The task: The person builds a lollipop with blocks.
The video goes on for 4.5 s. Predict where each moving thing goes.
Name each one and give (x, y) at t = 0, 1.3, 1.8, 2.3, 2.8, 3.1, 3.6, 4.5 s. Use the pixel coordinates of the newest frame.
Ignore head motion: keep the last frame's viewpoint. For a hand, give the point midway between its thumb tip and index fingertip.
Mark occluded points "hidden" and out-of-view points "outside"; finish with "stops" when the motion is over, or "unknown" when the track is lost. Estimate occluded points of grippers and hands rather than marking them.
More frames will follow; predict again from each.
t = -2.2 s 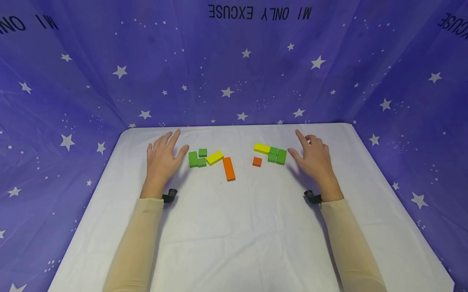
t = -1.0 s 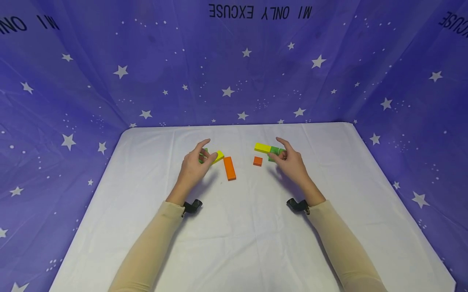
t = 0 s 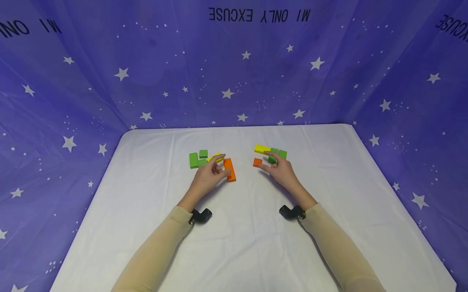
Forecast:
long orange block: (230, 170) (232, 172) (236, 176) (240, 180) (244, 183) (245, 184) (247, 186) (247, 188)
small orange block: (257, 163) (257, 163) (257, 163) (257, 163) (253, 164) (251, 166) (247, 168) (245, 171)
left hand: (226, 164) (229, 170) (234, 176) (238, 180) (243, 183) stops
right hand: (261, 159) (260, 165) (259, 165) (259, 165) (256, 165) (253, 167) (250, 169) (248, 171)

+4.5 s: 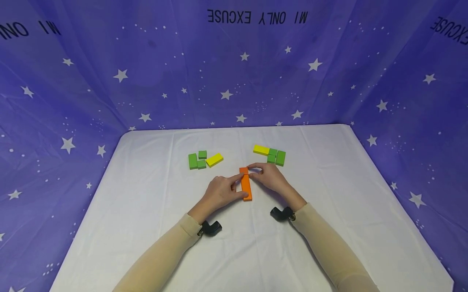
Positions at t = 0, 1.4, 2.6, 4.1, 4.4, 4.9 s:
right hand: (247, 171) (247, 174) (264, 154) stops

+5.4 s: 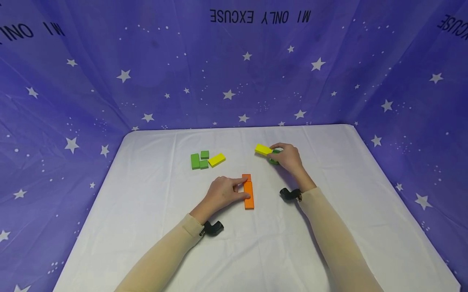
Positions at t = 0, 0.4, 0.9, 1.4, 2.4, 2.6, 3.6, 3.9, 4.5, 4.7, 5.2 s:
yellow rectangular block: (263, 150) (259, 156) (251, 164) (246, 171) stops
right hand: (269, 153) (265, 158) (256, 166) (252, 171) (251, 172) (251, 172) (252, 172) (261, 163) (275, 159) stops

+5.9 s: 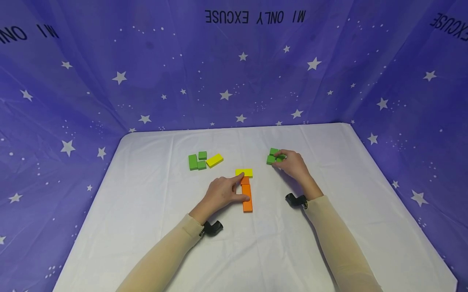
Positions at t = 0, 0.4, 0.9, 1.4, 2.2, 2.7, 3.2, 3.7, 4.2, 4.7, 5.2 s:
small green block: (271, 160) (266, 160) (259, 162) (254, 163) (249, 164) stops
right hand: (273, 160) (268, 159) (261, 162) (256, 163) (251, 164) (250, 165) (250, 166) (250, 164) (252, 160) (265, 150) (273, 149)

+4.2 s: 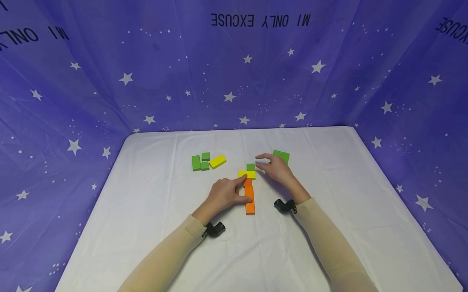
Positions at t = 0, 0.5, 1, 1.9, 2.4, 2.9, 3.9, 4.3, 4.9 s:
small green block: (277, 153) (277, 153) (277, 153) (277, 154) (275, 155) (271, 154) (262, 152) (258, 153) (253, 158)
right hand: (255, 162) (268, 152) (276, 151) (278, 154) (277, 155) (273, 154) (263, 152) (260, 153) (254, 157)

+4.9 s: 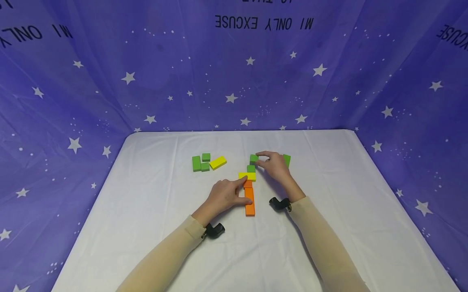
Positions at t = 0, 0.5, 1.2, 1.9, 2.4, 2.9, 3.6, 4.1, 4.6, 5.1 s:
right hand: (255, 159) (253, 160) (252, 161) (252, 161) (253, 158) (261, 153) (278, 147) (286, 152) (287, 162) (287, 164)

